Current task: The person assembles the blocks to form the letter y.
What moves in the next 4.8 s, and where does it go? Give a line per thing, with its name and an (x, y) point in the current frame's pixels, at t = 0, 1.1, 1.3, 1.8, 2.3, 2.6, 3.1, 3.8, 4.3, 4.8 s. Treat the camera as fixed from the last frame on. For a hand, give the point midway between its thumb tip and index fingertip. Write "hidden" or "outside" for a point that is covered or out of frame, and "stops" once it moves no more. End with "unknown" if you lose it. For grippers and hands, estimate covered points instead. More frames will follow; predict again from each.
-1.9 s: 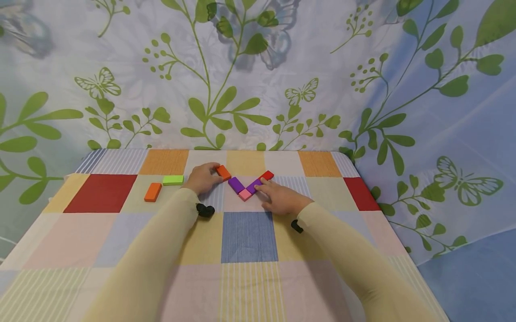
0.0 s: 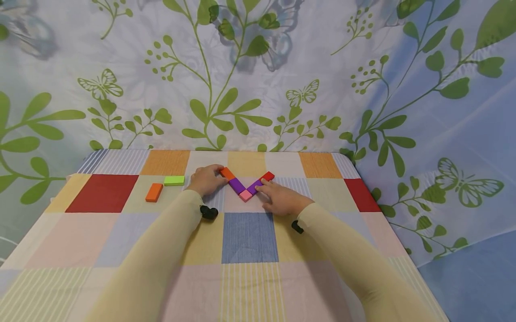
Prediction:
left hand: (228, 174) (228, 180) (220, 180) (187, 183) (169, 193) (164, 196) (159, 197) stops

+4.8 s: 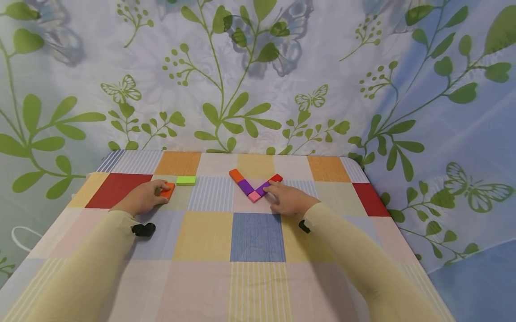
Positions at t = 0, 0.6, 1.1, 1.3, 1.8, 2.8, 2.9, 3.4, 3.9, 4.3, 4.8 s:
orange rectangular block: (167, 191) (166, 191) (176, 193) (182, 196) (199, 199) (228, 205) (231, 206) (238, 207) (243, 208) stops
left hand: (172, 197) (171, 197) (181, 197) (187, 200) (203, 204) (233, 211) (236, 211) (243, 213) (247, 215) stops

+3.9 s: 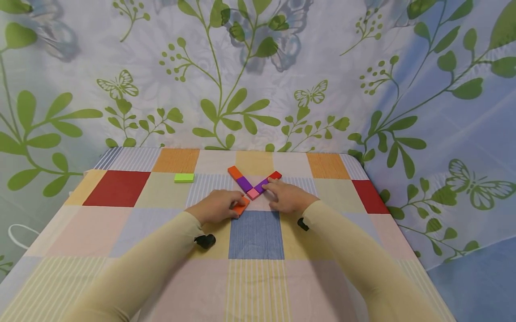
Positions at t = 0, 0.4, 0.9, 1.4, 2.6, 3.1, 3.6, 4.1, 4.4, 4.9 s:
left hand: (246, 212) (247, 212) (247, 209) (248, 208) (248, 206) (247, 207) (232, 195) (208, 182) (198, 178) (190, 177)

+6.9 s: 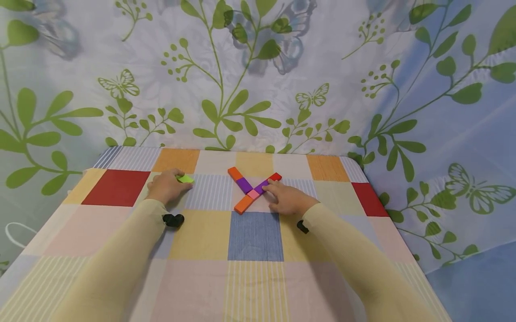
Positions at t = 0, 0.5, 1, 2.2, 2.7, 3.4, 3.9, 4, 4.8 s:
lime green rectangular block: (185, 179) (185, 179) (185, 179) (186, 180) (189, 182) (193, 188) (198, 193) (200, 195) (207, 202)
left hand: (190, 180) (190, 181) (189, 181) (190, 181) (194, 183) (197, 189) (203, 195) (204, 196) (211, 203)

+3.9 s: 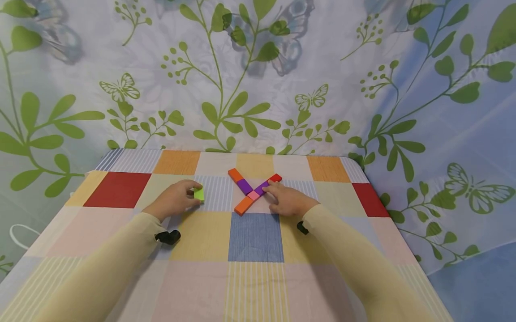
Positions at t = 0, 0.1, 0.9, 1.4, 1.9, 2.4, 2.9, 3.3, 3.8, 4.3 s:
lime green rectangular block: (198, 194) (200, 196) (206, 203) (214, 208) (219, 213) (224, 217) (226, 220) (228, 221) stops
left hand: (203, 196) (205, 198) (211, 205) (218, 211) (224, 216) (228, 220) (230, 225) (232, 227) stops

